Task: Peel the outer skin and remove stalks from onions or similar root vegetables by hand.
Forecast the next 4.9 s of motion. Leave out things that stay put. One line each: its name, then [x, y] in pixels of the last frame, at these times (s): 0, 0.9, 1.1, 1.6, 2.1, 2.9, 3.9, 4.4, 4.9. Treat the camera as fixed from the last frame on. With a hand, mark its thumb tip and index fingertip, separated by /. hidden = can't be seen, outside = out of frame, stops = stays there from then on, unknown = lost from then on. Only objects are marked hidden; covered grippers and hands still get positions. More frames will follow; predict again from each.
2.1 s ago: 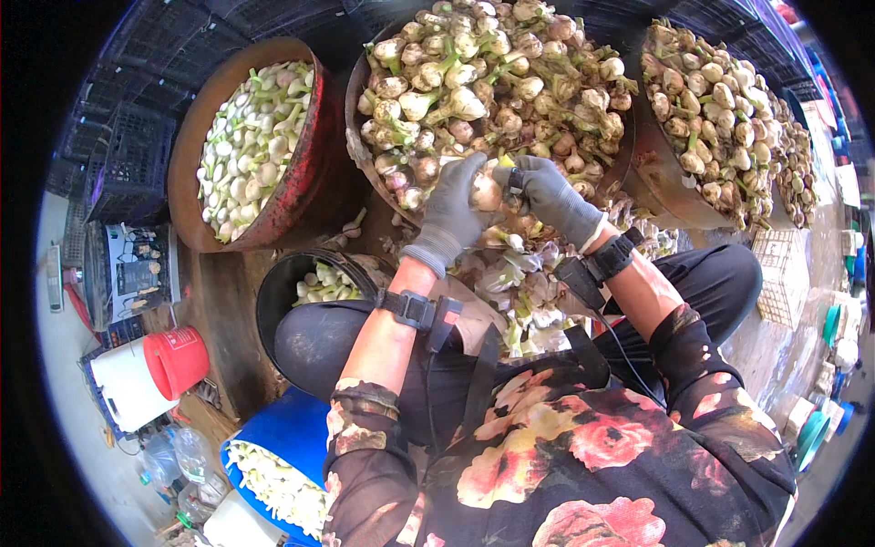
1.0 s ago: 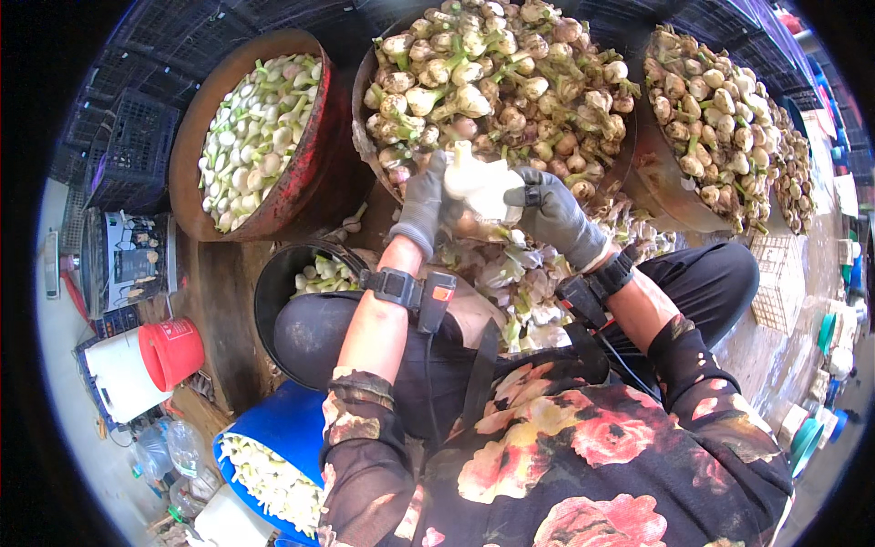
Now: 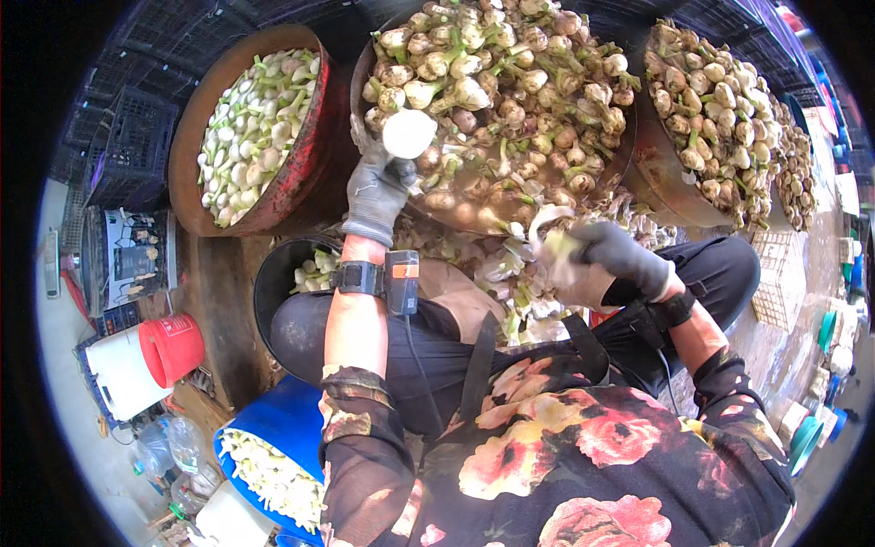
garlic bulb with stalk: hidden hidden [456, 173] [489, 172] [472, 163] [481, 156] [484, 172] [466, 178] [443, 161]
left hand: [380, 143]/[387, 136] [333, 115]/[355, 99] [455, 161]/[427, 114] [509, 196]/[479, 132] [456, 141]/[464, 148] [494, 176]/[479, 137] [457, 154]/[480, 150] [443, 150]/[467, 158] [464, 159]/[447, 164]
right hand: [577, 252]/[565, 238] [479, 183]/[473, 180] [489, 176]/[482, 164] [503, 159]/[504, 167] [513, 178]/[503, 169] [521, 147]/[508, 151] [508, 182]/[501, 168] [497, 191]/[494, 185] [493, 182]/[491, 178]

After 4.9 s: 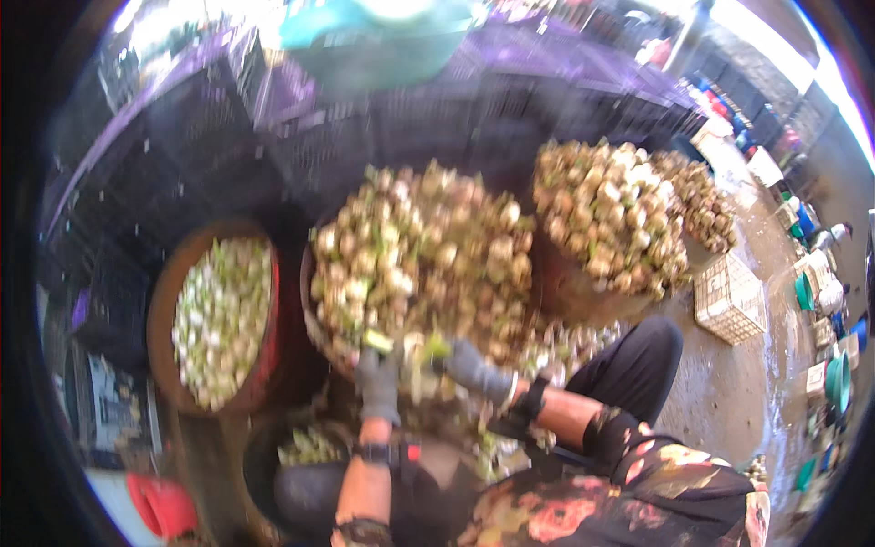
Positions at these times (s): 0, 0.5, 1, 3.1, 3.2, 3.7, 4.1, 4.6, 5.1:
garlic bulb with stalk: [386, 349] [407, 348] [422, 357] hidden hidden hidden hidden hidden hidden
garlic bulb with stalk: hidden hidden hidden [434, 364] [431, 360] [427, 348] [418, 347] [412, 347] [413, 357]
left hand: [401, 344]/[390, 350] [376, 343]/[380, 336] [411, 349]/[404, 346] [355, 329]/[353, 314] [377, 329]/[365, 315] [444, 367]/[419, 331] [388, 339]/[416, 336] [390, 336]/[397, 342] [395, 340]/[397, 337]
right hand: [429, 357]/[426, 354] [510, 319]/[481, 314] [443, 354]/[441, 339] [427, 353]/[431, 350] [425, 344]/[434, 344] [447, 347]/[441, 345] [446, 346]/[441, 334] [450, 354]/[441, 353] [475, 347]/[469, 339]

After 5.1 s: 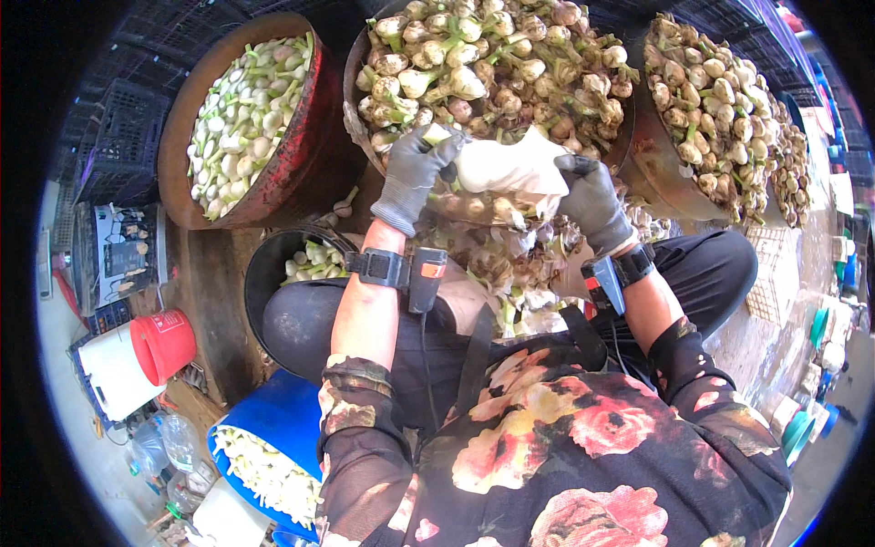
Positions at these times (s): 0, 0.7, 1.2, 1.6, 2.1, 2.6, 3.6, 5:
garlic bulb with stalk: [473, 164] [375, 134] [256, 77] hidden hidden hidden hidden hidden
garlic bulb with stalk: hidden hidden hidden hidden hidden hidden [495, 149] [464, 147]
left hand: [457, 138]/[459, 136] [337, 133]/[354, 126] [237, 122]/[270, 92] [363, 106]/[393, 100] [432, 117]/[449, 120] [414, 99]/[432, 102] [512, 160]/[495, 133] [447, 126]/[467, 125]
right hand: [551, 175]/[545, 163] [608, 186]/[603, 184] [563, 189]/[555, 173] [523, 198]/[525, 194] [525, 168]/[522, 164] [502, 195]/[496, 190] [511, 151]/[510, 151] [534, 216]/[534, 210]

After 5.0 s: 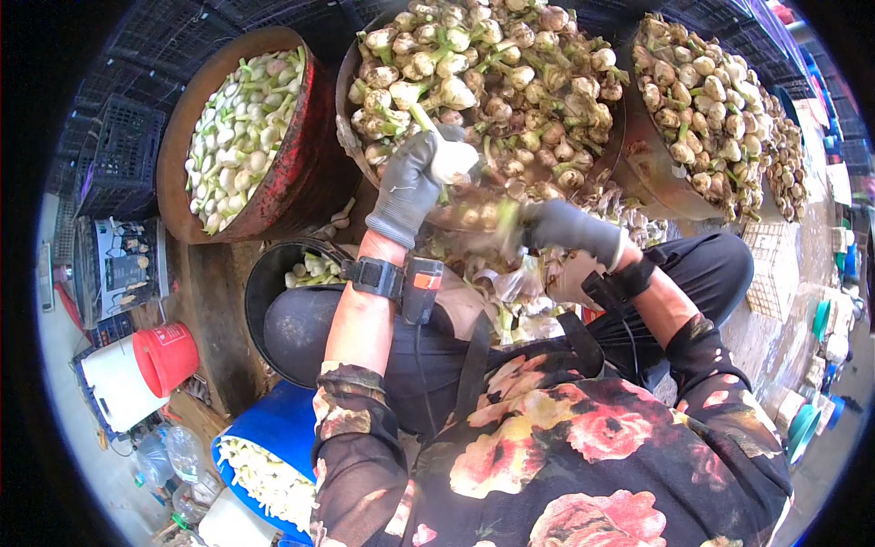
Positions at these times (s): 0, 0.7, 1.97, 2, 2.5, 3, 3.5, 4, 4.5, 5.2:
garlic bulb with stalk: [453, 159] [463, 176] [461, 174] [459, 171] [453, 182] [463, 178] [471, 179] [470, 180] [464, 175] [460, 173]
left hand: [435, 139]/[456, 136] [453, 150]/[469, 141] [450, 147]/[465, 140] [446, 145]/[463, 139] [448, 159]/[466, 160] [448, 150]/[463, 152] [467, 150]/[455, 162] [465, 152]/[454, 159] [455, 146]/[446, 147] [448, 142]/[443, 149]
right hand: [527, 223]/[526, 217] [491, 188]/[492, 194] [499, 188]/[504, 185] [497, 187]/[501, 182] [474, 187]/[475, 159] [488, 175]/[489, 170] [476, 185]/[481, 171] [486, 175]/[480, 183] [498, 184]/[486, 173] [481, 227]/[488, 237]

